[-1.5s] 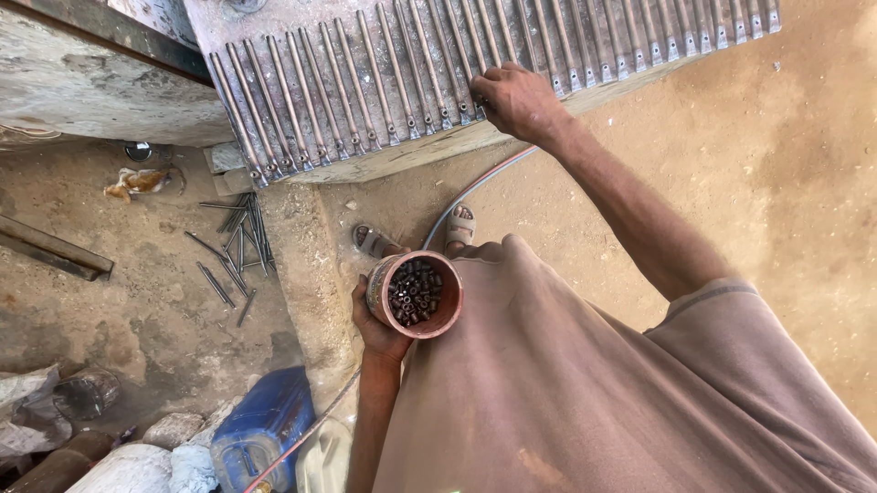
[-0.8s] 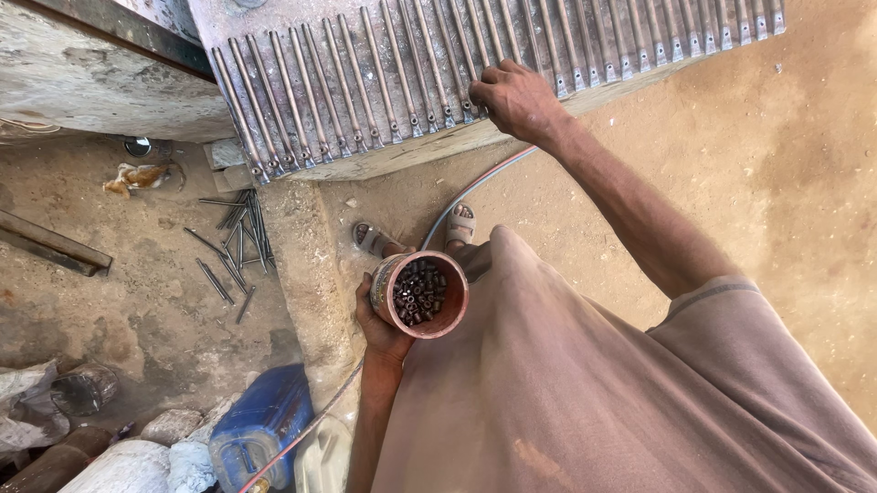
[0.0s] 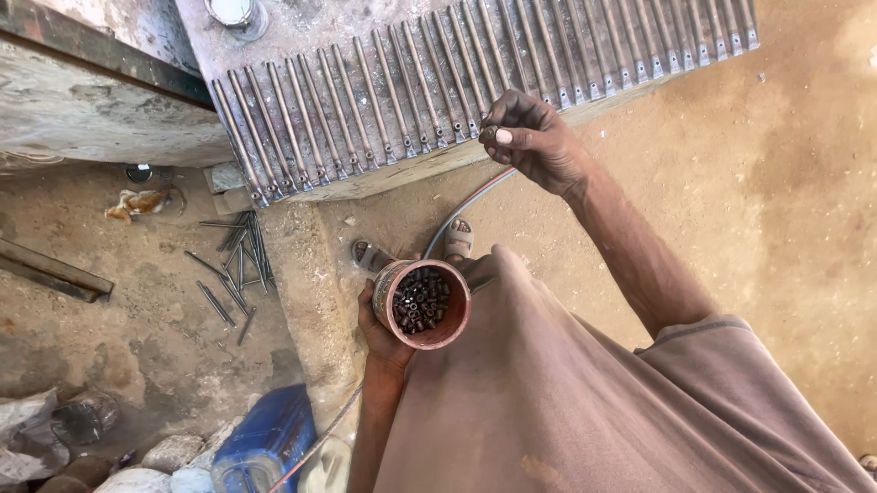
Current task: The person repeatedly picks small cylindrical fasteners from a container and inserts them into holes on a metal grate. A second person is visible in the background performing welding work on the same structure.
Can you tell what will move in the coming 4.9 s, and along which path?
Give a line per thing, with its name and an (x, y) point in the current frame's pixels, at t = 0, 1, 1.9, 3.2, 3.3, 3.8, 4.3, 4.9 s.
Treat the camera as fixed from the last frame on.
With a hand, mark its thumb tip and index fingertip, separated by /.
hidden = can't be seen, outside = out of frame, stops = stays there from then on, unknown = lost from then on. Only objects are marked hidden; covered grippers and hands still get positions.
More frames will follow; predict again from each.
reddish-brown cylindrical container of fasteners: (423, 303) (394, 318) (389, 309) (409, 298) (409, 299) (414, 303) stops
small cylindrical metal fastener: hidden hidden hidden (493, 142) (488, 123) (472, 124) stops
left hand: (365, 283)/(406, 261) (333, 317)/(373, 282) (328, 298)/(374, 267) (346, 289)/(391, 267) (347, 292)/(390, 267) (353, 295)/(396, 271) stops
right hand: (501, 137)/(499, 124) (20, 254)/outside (405, 316)/(392, 299) (495, 152)/(499, 140) (499, 134)/(492, 119) (470, 127)/(471, 114) stops

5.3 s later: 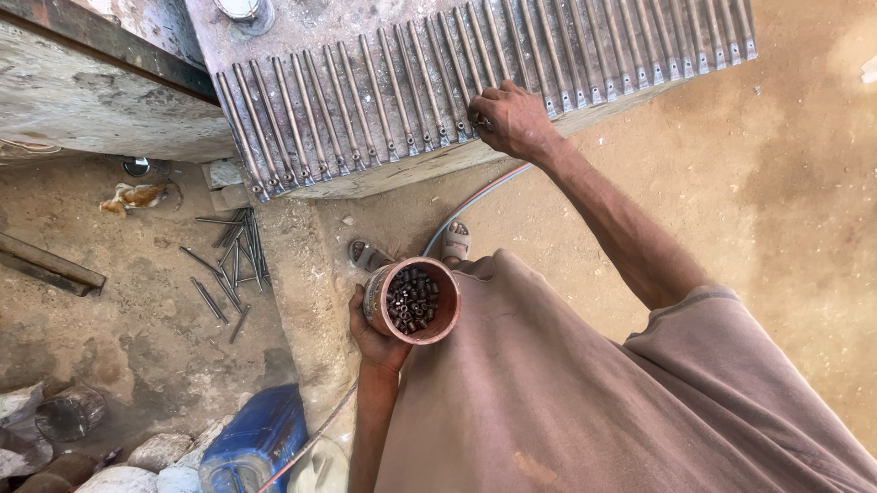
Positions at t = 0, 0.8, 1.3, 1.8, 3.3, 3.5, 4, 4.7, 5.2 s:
small cylindrical metal fastener: hidden hidden hidden hidden (492, 120) (494, 120) (554, 109) (538, 85) outside
left hand: (353, 289)/(398, 268) (355, 291)/(392, 267) (363, 270)/(409, 246) (377, 273)/(420, 250) (361, 293)/(405, 271) (361, 294)/(405, 272) (366, 290)/(408, 268) (367, 288)/(409, 266) (361, 281)/(410, 254)
right hand: (471, 127)/(472, 108) (483, 127)/(478, 102) (433, 299)/(421, 288) (441, 307)/(431, 295) (483, 124)/(486, 113) (487, 122)/(487, 112) (562, 118)/(555, 98) (552, 100)/(538, 89) outside

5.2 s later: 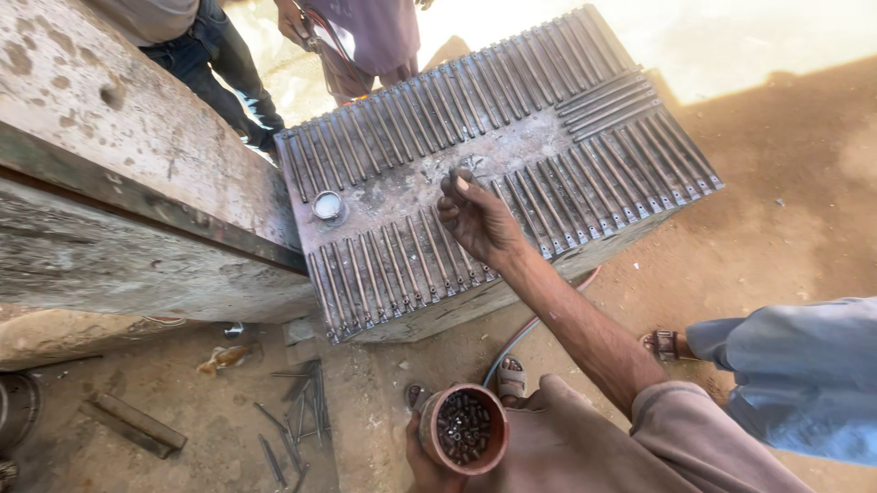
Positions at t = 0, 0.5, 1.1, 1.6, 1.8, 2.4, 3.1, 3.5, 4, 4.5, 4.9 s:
reddish-brown cylindrical container of fasteners: (465, 429) (460, 433) (458, 435) (459, 436) (459, 438) (441, 422) (432, 451) outside outside outside (368, 446)
small cylindrical metal fastener: (462, 174) (414, 174) (407, 211) (412, 231) (412, 242) (455, 371) (411, 371) hidden hidden hidden hidden
left hand: (411, 415)/(454, 386) (407, 421)/(447, 394) (405, 421)/(447, 396) (406, 421)/(450, 396) (406, 422)/(445, 399) (381, 406)/(429, 374) (373, 431)/(423, 397) outside/(379, 487) outside outside/(299, 480) (310, 443)/(339, 406)
right hand: (462, 186)/(460, 177) (422, 178)/(414, 165) (411, 213)/(408, 198) (419, 232)/(417, 218) (425, 243)/(419, 225) (462, 375)/(460, 349) (420, 377)/(415, 357) (308, 436)/(307, 431) (182, 361)/(171, 355) outside (376, 460)/(362, 449)

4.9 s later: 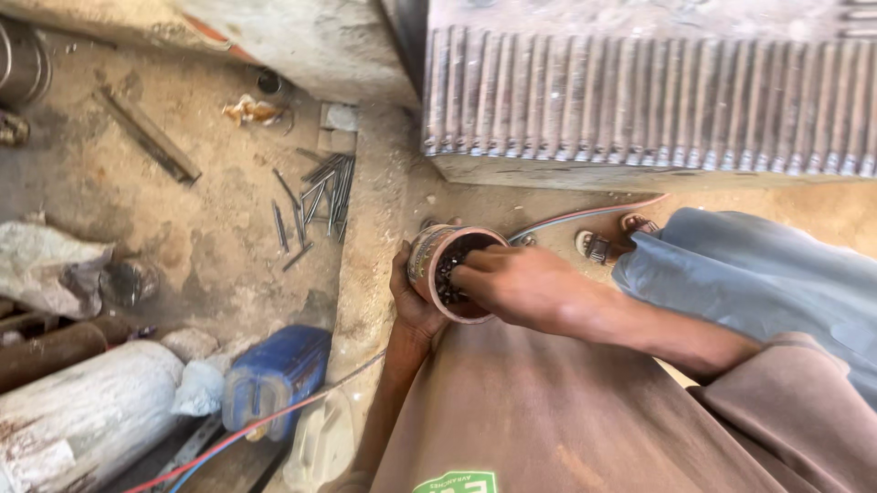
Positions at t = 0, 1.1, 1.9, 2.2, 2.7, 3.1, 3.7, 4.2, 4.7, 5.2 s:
reddish-brown cylindrical container of fasteners: (458, 273) (540, 296) (518, 304) (521, 312) (519, 312) (523, 312) (522, 312) (533, 308) (545, 302) (546, 310)
small cylindrical metal fastener: hidden hidden (723, 167) (696, 161) (694, 162) (690, 164) (692, 162) (791, 182) stops
left hand: (401, 245)/(437, 221) (501, 268)/(542, 266) (473, 275)/(513, 265) (477, 281)/(522, 270) (474, 280)/(518, 272) (478, 281)/(520, 271) (477, 281)/(519, 273) (484, 271)/(529, 264) (509, 272)/(545, 263) (509, 282)/(545, 282)
right hand: (485, 295)/(473, 278) (575, 328)/(570, 303) (691, 168)/(688, 158) (665, 159)/(668, 151) (663, 157)/(663, 150) (659, 159)/(659, 150) (664, 157)/(662, 143) (653, 275)/(647, 255) (554, 311)/(547, 295) (556, 325)/(546, 311)

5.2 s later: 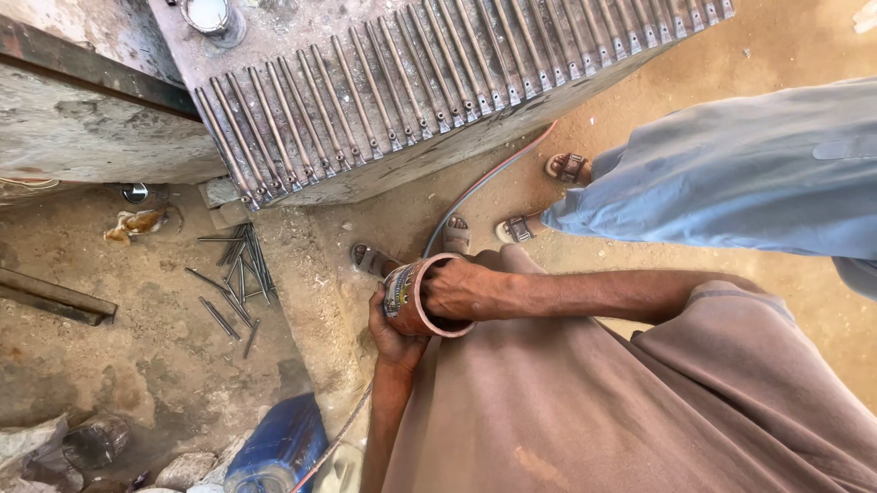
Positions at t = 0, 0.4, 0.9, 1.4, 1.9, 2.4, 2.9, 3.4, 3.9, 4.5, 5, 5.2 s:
reddish-brown cylindrical container of fasteners: (428, 294) (428, 294) (410, 296) (415, 303) (412, 303) (415, 304) (414, 305) (419, 283) (439, 280) (420, 264) (392, 253) (389, 246)
left hand: (377, 286)/(417, 268) (378, 285)/(417, 267) (349, 292)/(390, 267) (354, 298)/(395, 272) (350, 297)/(394, 271) (354, 298)/(396, 273) (352, 300)/(395, 277) (363, 268)/(407, 245) (386, 266)/(428, 249) (374, 238)/(413, 228) (349, 214)/(391, 220) (343, 209)/(392, 216)
right hand: (442, 304)/(428, 295) (437, 299)/(419, 288) (488, 120)/(487, 108) (479, 101)/(477, 90) (473, 98)/(475, 92) (477, 101)/(476, 90) (477, 98)/(475, 85) (440, 291)/(429, 280) (457, 285)/(446, 277) (440, 273)/(424, 260) (401, 263)/(383, 248) (425, 269)/(410, 243)

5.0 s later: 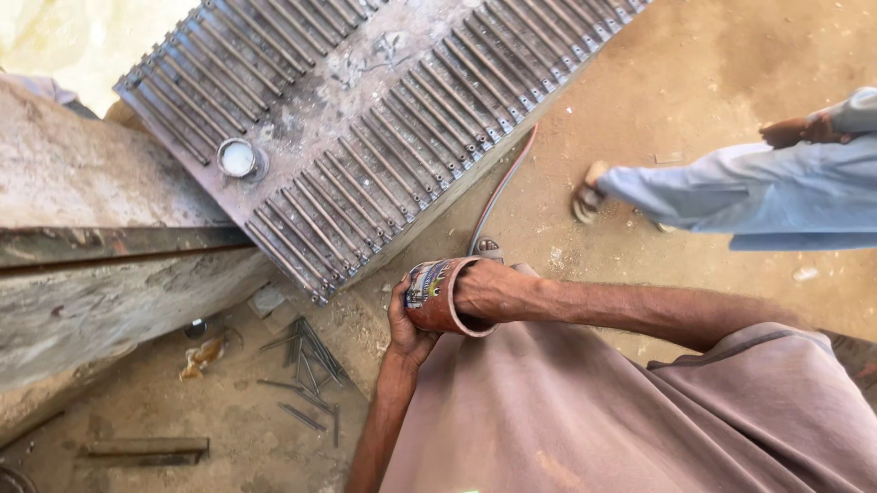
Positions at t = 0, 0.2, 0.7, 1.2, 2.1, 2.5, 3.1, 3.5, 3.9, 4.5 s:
reddish-brown cylindrical container of fasteners: (451, 296) (447, 291) (486, 258) (552, 255) (540, 297) (553, 302) (544, 303) (547, 301) (550, 283) (563, 266)
small cylindrical metal fastener: hidden hidden (537, 166) (527, 129) (497, 120) (490, 125) (489, 126) (489, 127) hidden hidden
left hand: (403, 277)/(438, 268) (398, 275)/(439, 264) (428, 245)/(462, 222) (502, 275)/(525, 239) (488, 314)/(508, 278) (500, 319)/(520, 281) (491, 320)/(512, 282) (494, 318)/(515, 281) (496, 294)/(520, 259) (514, 275)/(533, 248)
right hand: (463, 302)/(442, 295) (489, 299)/(468, 281) (541, 172)/(529, 153) (533, 129)/(524, 128) (497, 125)/(486, 116) (486, 133)/(475, 118) (485, 134)/(471, 121) (491, 134)/(476, 120) (598, 271)/(582, 263) (579, 264)/(566, 261)

